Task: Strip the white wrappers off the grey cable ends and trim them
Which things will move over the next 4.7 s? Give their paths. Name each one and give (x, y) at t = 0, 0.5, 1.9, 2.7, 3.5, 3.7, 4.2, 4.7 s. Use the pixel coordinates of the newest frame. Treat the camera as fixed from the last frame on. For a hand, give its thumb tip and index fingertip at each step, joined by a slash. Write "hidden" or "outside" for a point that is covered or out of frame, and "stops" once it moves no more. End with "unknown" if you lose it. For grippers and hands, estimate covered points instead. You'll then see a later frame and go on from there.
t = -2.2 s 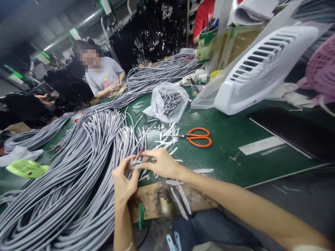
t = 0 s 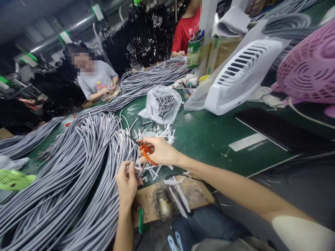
orange-handled scissors: (144, 150) (156, 155) (161, 133) (148, 169) (138, 159) (141, 159) (139, 156) (135, 169)
grey cable with exposed coloured wire end: (133, 167) (133, 164) hidden (128, 178) (128, 173) (128, 170) (123, 168) (118, 174)
right hand: (138, 161)/(143, 152) (147, 161)/(142, 155) (148, 144)/(150, 142) (149, 169)/(150, 167) (134, 176)/(142, 164) (131, 165)/(142, 161) (129, 166)/(139, 160) (135, 173)/(142, 169)

